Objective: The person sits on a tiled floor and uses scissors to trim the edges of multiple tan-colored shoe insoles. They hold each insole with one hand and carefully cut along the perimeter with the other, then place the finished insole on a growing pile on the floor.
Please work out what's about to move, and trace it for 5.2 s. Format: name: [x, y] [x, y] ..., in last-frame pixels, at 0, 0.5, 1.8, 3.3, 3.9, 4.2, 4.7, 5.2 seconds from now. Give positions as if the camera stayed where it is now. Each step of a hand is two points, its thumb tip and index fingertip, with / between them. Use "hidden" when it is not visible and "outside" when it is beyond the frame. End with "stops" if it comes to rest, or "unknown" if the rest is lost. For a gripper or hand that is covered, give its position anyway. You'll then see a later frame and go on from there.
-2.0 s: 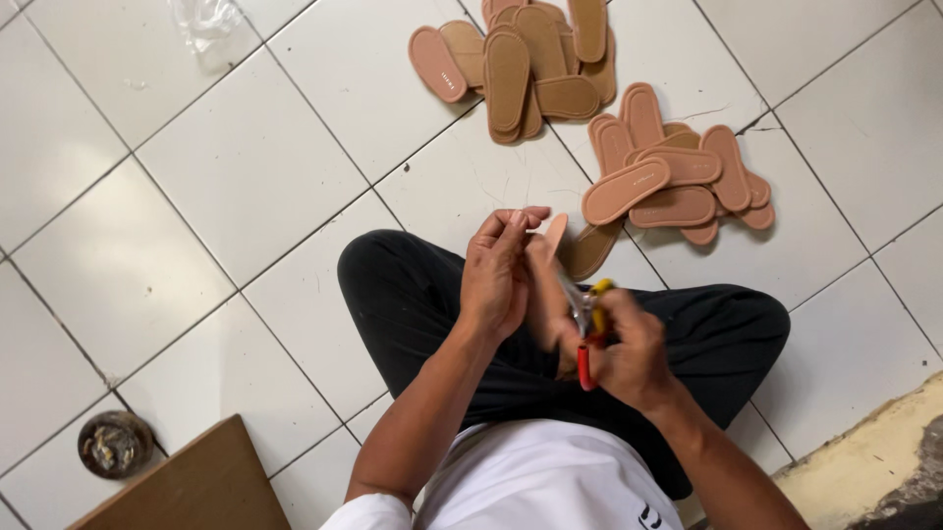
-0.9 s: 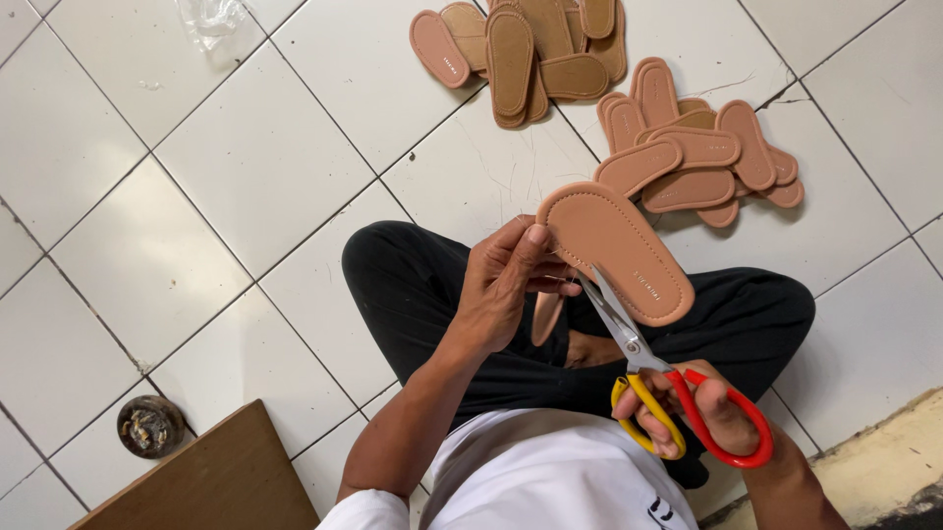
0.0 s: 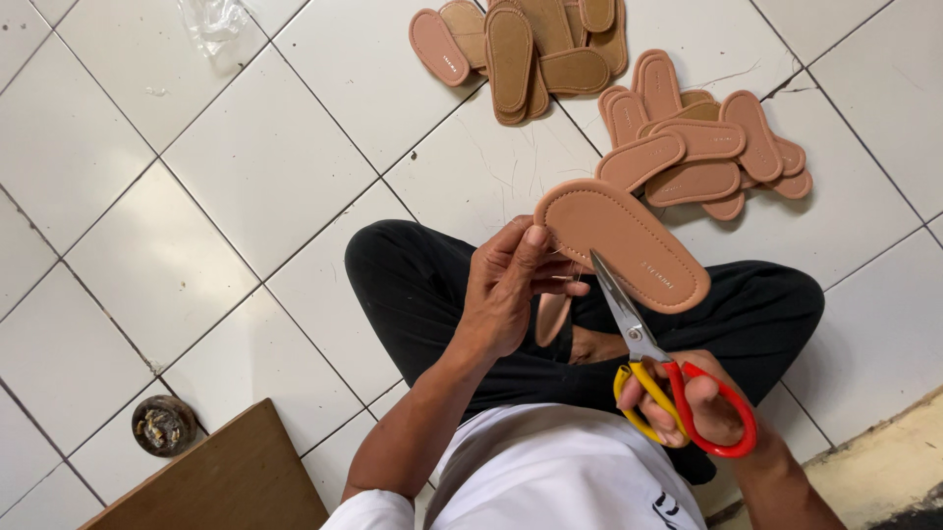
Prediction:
scissors with red and yellow handles: [648, 353] [639, 347] [712, 256] [686, 312] [582, 292] [651, 281] [720, 344] [654, 357]
tan and pink stitched insole: [622, 246] [627, 250] [641, 280] [591, 261] [488, 91] stops
tan and pink stitched insole: hidden hidden hidden [527, 324] [535, 303] [592, 298] [613, 257] [615, 257]
left hand: [534, 232]/[566, 233] [538, 235]/[569, 243] [614, 282]/[620, 276] [560, 248]/[569, 265] [507, 212]/[524, 216] [543, 222]/[574, 230] [537, 229]/[575, 233] [540, 230]/[576, 234]
right hand: [717, 384]/[632, 404] [716, 362]/[624, 405] [717, 288]/[668, 301] [683, 329]/[669, 343] [555, 332]/[578, 272] [623, 289]/[649, 277] [719, 383]/[672, 341] [728, 380]/[638, 415]

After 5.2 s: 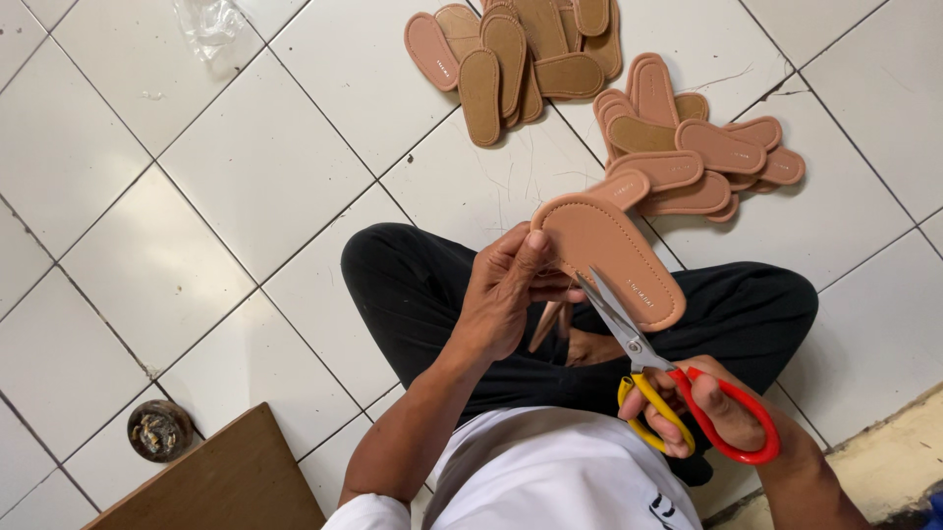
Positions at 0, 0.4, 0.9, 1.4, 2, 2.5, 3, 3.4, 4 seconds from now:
scissors with red and yellow handles: [648, 359] [647, 360] [643, 357] [639, 351] [626, 344] [648, 349] [644, 351] [687, 334] [756, 246]
tan and pink stitched insole: [609, 261] [604, 261] [605, 265] [608, 253] [611, 258] [604, 242] [606, 251] [601, 254] [637, 241]
left hand: [534, 233]/[570, 238] [533, 232]/[568, 235] [539, 229]/[571, 246] [528, 229]/[564, 237] [532, 232]/[570, 242] [522, 223]/[557, 228] [531, 227]/[567, 230] [528, 226]/[566, 235] [579, 260]/[602, 260]
right hand: [722, 382]/[633, 418] [717, 379]/[635, 418] [711, 382]/[628, 413] [714, 377]/[629, 408] [693, 356]/[617, 404] [716, 381]/[634, 400] [721, 374]/[640, 412] [703, 381]/[651, 367] [698, 284]/[700, 308]

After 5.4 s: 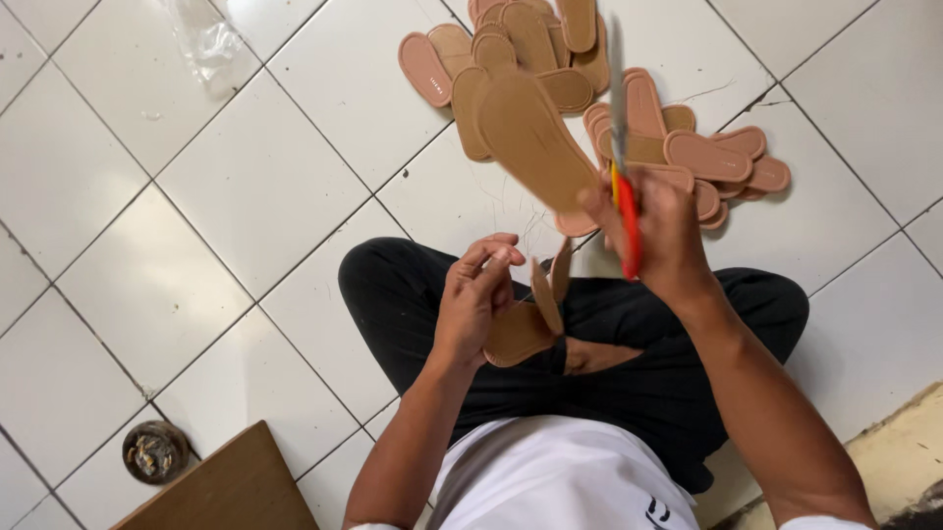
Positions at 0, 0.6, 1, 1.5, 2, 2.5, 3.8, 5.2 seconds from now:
scissors with red and yellow handles: [622, 184] [689, 343] [667, 231] [638, 345] [623, 345] [621, 341] [597, 337] [722, 244]
tan and pink stitched insole: [536, 143] [403, 118] stops
tan and pink stitched insole: [519, 333] [632, 358] [598, 256] [584, 240] [584, 242] [589, 231] [603, 229] [636, 254]
left hand: [506, 250]/[518, 260] [576, 363]/[606, 372] [539, 247]/[565, 246] [509, 218]/[548, 221] [509, 220]/[546, 238] [506, 219]/[538, 238] [533, 234]/[544, 232] [595, 285]/[606, 271]
right hand: [584, 211]/[605, 212] [646, 358]/[667, 342] [674, 263]/[689, 241] [710, 355]/[627, 400] [690, 354]/[612, 406] [682, 361]/[612, 402] [649, 364]/[582, 385] [712, 264]/[704, 292]

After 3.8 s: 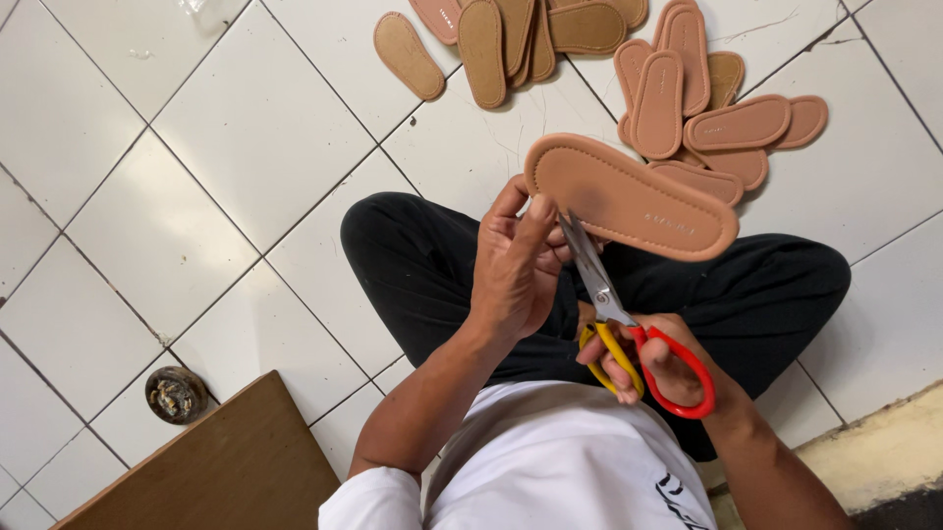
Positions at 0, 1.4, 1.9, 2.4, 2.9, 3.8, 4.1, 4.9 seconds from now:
scissors with red and yellow handles: [613, 314] [771, 218] [695, 326] [696, 257] [606, 280] [659, 334] [656, 335] [638, 323]
tan and pink stitched insole: [631, 197] [668, 231] [606, 220] [605, 226] [483, 0] stops
tan and pink stitched insole: hidden hidden hidden hidden [562, 258] [624, 216] [623, 224] [628, 209]
left hand: [547, 200]/[561, 197] [616, 262]/[630, 245] [580, 210]/[592, 226] [558, 217]/[570, 224] [517, 186]/[535, 188] [535, 198]/[571, 176] [543, 199]/[581, 195] [531, 205]/[566, 189]
right hand: [670, 349]/[593, 362] [756, 241]/[743, 273] [760, 378]/[670, 357] [649, 275]/[661, 275] [559, 282]/[586, 267] [752, 363]/[641, 385] [750, 361]/[639, 385] [732, 339]/[625, 387]

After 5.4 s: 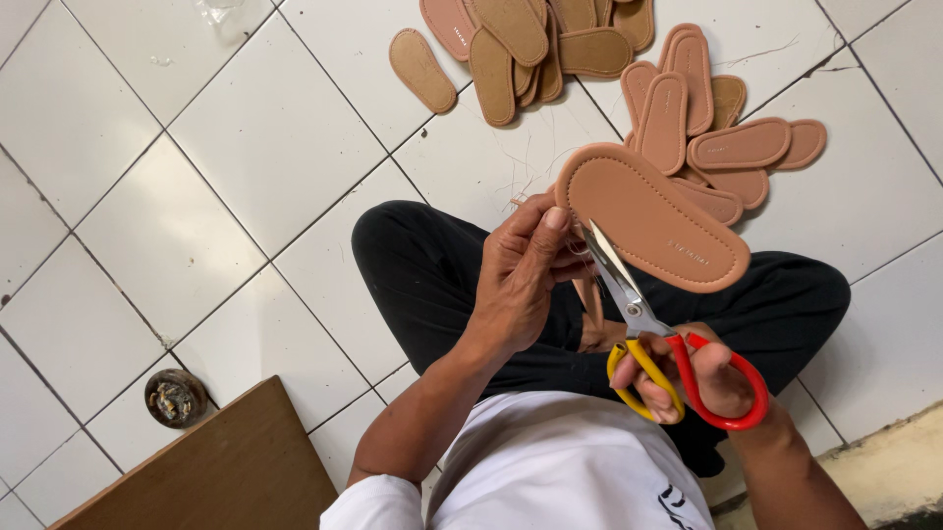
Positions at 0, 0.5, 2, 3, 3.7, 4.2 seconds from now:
scissors with red and yellow handles: [645, 324] [641, 317] [692, 297] [742, 301] [672, 343] [668, 343]
tan and pink stitched insole: [651, 216] [641, 203] [615, 238] [532, 60] stops
tan and pink stitched insole: hidden hidden hidden [671, 329] [630, 234] [632, 238]
left hand: [552, 216]/[584, 196] [546, 206]/[579, 195] [593, 236]/[603, 246] [566, 290]/[601, 301] [548, 214]/[577, 225] [551, 214]/[577, 231]
right hand: [735, 352]/[624, 388] [707, 351]/[628, 383] [730, 326]/[682, 348] [688, 316]/[720, 285] [761, 375]/[651, 398] [762, 371]/[658, 404]

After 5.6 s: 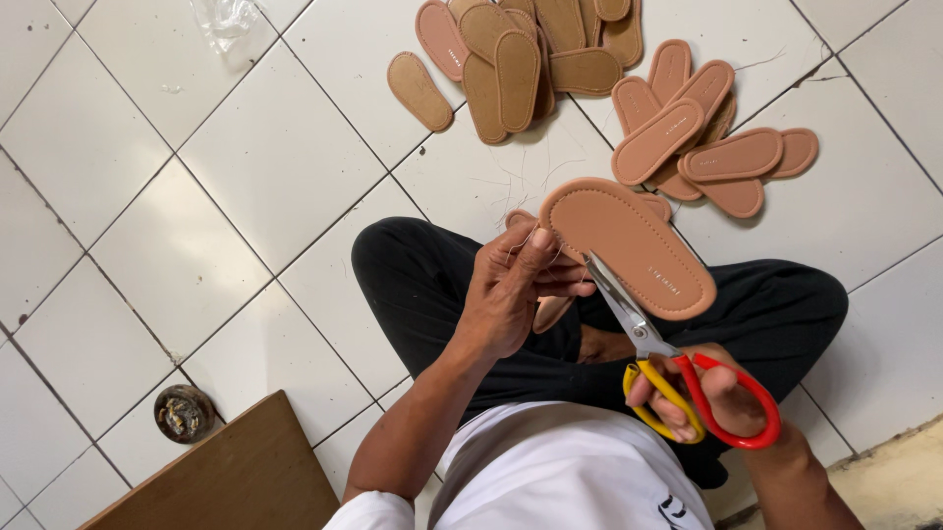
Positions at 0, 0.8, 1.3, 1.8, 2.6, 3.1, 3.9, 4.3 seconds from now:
scissors with red and yellow handles: [651, 346] [637, 332] [782, 261] [700, 219] [693, 320] [679, 306] [684, 223] [547, 319]
tan and pink stitched insole: [628, 247] [634, 247] [666, 247] [623, 248] [582, 235] [597, 254] [567, 216] [431, 54]
left hand: [539, 233]/[567, 242] [541, 233]/[576, 236] [458, 195]/[454, 154] [601, 282]/[608, 258] [572, 250]/[587, 246] [566, 272]/[571, 284] [497, 277]/[507, 292] [477, 231]/[494, 233]
right hand: [732, 376]/[640, 403] [715, 356]/[632, 397] [716, 282]/[732, 281] [703, 265]/[693, 294] [752, 360]/[682, 351] [765, 343]/[687, 355] [628, 254]/[634, 250] [514, 349]/[548, 304]

